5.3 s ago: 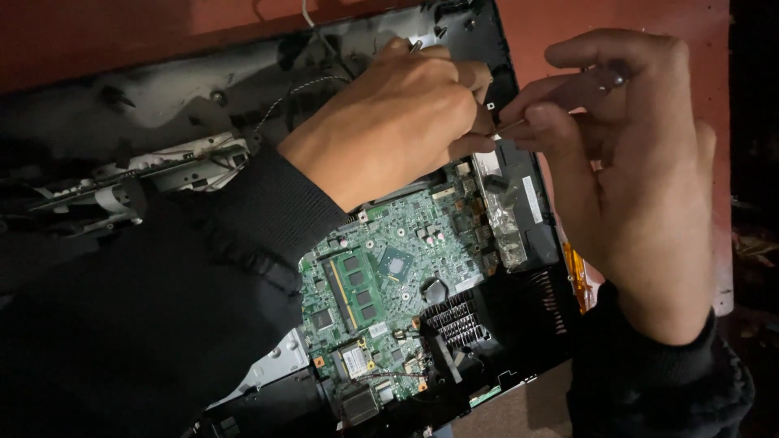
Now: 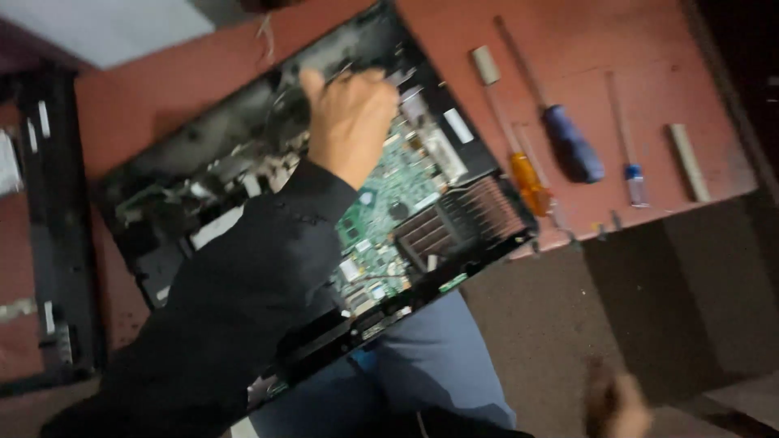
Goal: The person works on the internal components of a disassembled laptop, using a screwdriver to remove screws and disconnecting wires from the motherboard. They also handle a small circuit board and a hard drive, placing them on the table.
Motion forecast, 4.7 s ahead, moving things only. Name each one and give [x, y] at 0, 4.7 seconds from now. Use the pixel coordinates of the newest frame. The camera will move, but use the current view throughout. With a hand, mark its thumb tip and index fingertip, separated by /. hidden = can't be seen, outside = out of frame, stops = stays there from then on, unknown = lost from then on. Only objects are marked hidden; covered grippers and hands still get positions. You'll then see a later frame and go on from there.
small screwdriver with clear and red handle: [544, 195] [538, 151]
right hand: [622, 371]/[606, 370] [508, 97]/[508, 92]

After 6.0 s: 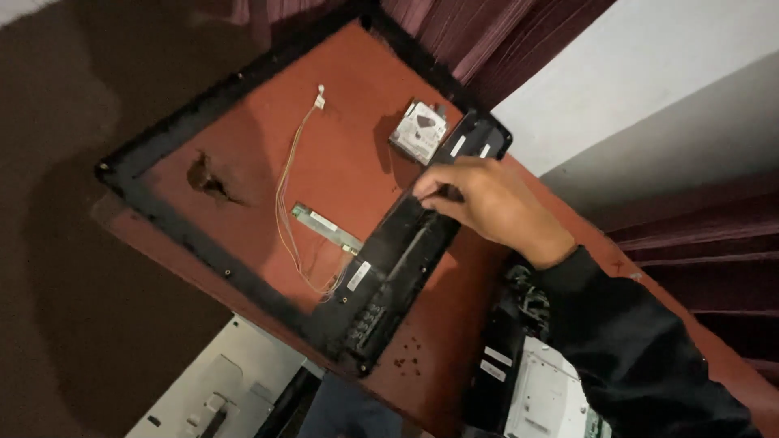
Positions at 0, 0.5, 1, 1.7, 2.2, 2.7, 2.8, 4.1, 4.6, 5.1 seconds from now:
right hand: [425, 208]/[414, 198] [422, 199]/[413, 192] [708, 427]/[698, 394] outside outside outside outside outside outside outside

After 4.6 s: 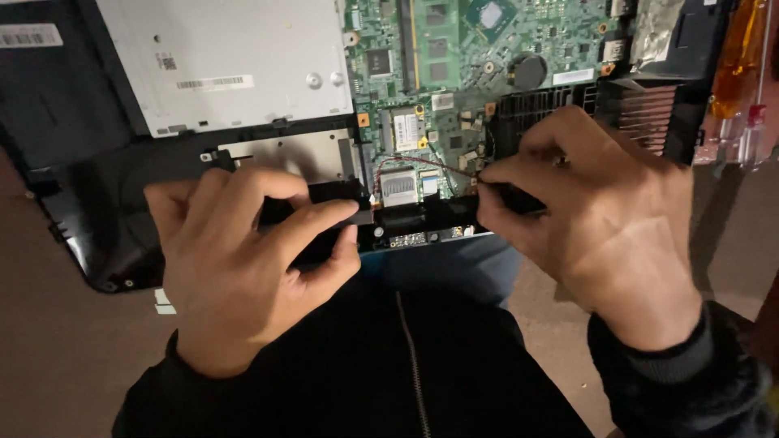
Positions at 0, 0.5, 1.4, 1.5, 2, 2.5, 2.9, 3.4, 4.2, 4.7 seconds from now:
thin twisted red and black wire: [426, 162] [427, 161] hidden hidden hidden hidden [366, 190] [396, 176] [449, 152] [415, 154]
left hand: [349, 211]/[344, 202] [339, 205]/[341, 205] [345, 211]/[339, 206] [345, 211]/[335, 208] [337, 213]/[323, 224] [335, 212]/[323, 221] [337, 209]/[328, 216] [339, 213]/[333, 220] [339, 211]/[336, 207] [341, 217]/[333, 208]
right hand: [483, 177]/[498, 169] [486, 180]/[498, 171] [380, 243]/[402, 222] [375, 232]/[393, 219] [366, 226]/[383, 212] [364, 231]/[381, 227] [383, 197]/[362, 173] [402, 171]/[410, 167] [573, 121]/[573, 80] [430, 153]/[440, 133]

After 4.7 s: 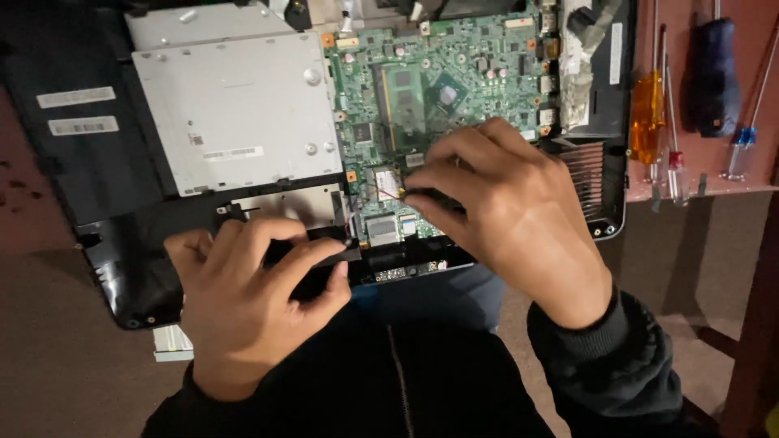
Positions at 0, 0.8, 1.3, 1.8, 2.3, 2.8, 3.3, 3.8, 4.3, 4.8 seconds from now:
left hand: [340, 251]/[333, 244] [340, 250]/[331, 246] [339, 251]/[333, 248] [341, 253]/[333, 246] [340, 248]/[336, 244] [335, 247]/[334, 247] [336, 247]/[332, 247] [337, 246]/[331, 243] [337, 248]/[334, 243] [365, 261]/[341, 237]
right hand: [411, 197]/[418, 181] [423, 189]/[433, 201] [531, 218]/[531, 181] [484, 216]/[489, 196] [457, 210]/[466, 214] [456, 219]/[465, 216] [454, 222]/[459, 217] [468, 221]/[465, 214] [465, 227]/[465, 210] [469, 212]/[467, 206]

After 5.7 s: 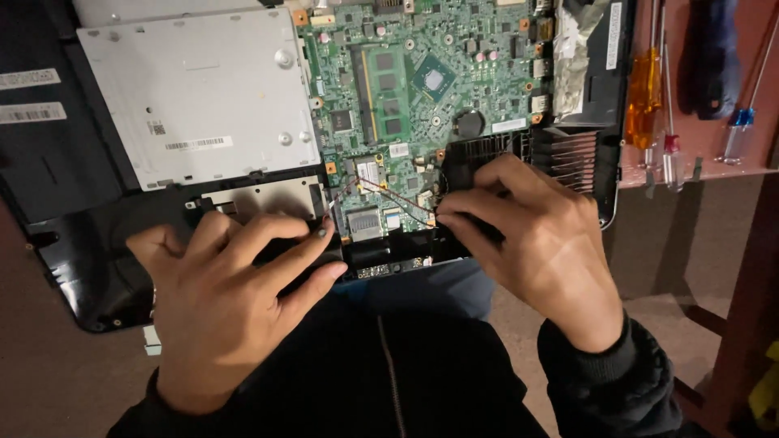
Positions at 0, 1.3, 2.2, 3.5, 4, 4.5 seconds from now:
thin twisted red and black wire: [392, 196] [399, 194] [397, 192] [405, 184] [405, 184] [389, 192]
left hand: [341, 258]/[320, 227] [341, 261]/[327, 228] [344, 258]/[325, 227] [325, 260]/[311, 237] [343, 249]/[322, 212] [346, 259]/[318, 228]
right hand: [448, 214]/[447, 200] [465, 211]/[470, 191] [465, 204]/[468, 186] [469, 204]/[477, 189] [474, 195]/[474, 184] [438, 204]/[438, 187]

